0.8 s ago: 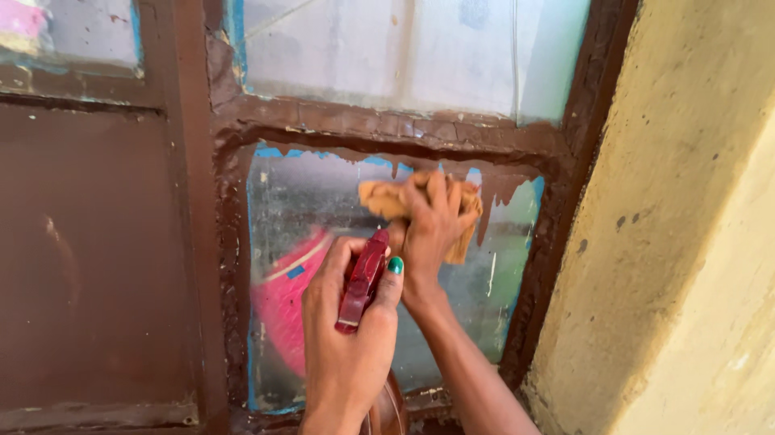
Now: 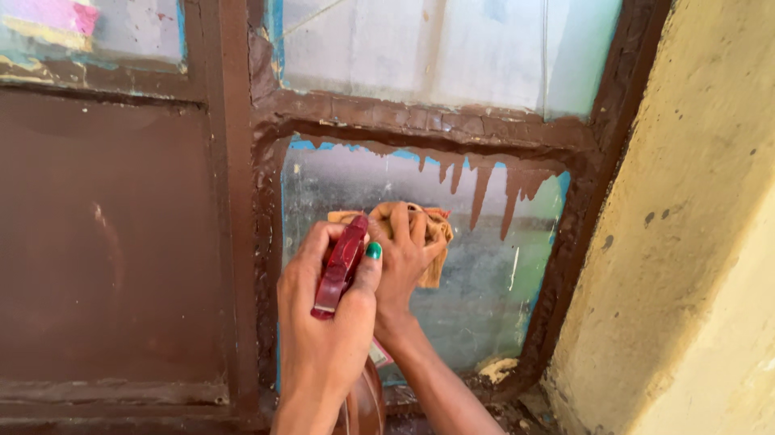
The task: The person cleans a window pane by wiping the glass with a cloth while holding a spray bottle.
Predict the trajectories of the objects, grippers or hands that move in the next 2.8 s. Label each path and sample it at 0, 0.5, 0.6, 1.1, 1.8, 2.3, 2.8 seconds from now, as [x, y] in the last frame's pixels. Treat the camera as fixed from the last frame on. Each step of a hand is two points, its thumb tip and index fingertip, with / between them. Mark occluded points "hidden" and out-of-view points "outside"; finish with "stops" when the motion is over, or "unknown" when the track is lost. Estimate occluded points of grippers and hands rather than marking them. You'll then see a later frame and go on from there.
orange cloth: [402, 237] [370, 229] [369, 198] [375, 205] [432, 199] [476, 213] [497, 220]
spray bottle with dark red trigger head: [343, 308] [305, 304] [308, 309] [328, 315] [370, 318] [414, 305] [437, 305]
left hand: [371, 255]/[356, 246] [330, 249]/[318, 228] [332, 254]/[317, 247] [353, 262]/[341, 259] [396, 272]/[384, 268] [438, 262]/[426, 256] [459, 266]/[450, 260]
right hand: [359, 232]/[360, 215] [318, 230]/[321, 208] [321, 193]/[323, 180] [322, 223]/[332, 200] [411, 210]/[404, 185] [451, 225]/[448, 198] [478, 231]/[476, 202]

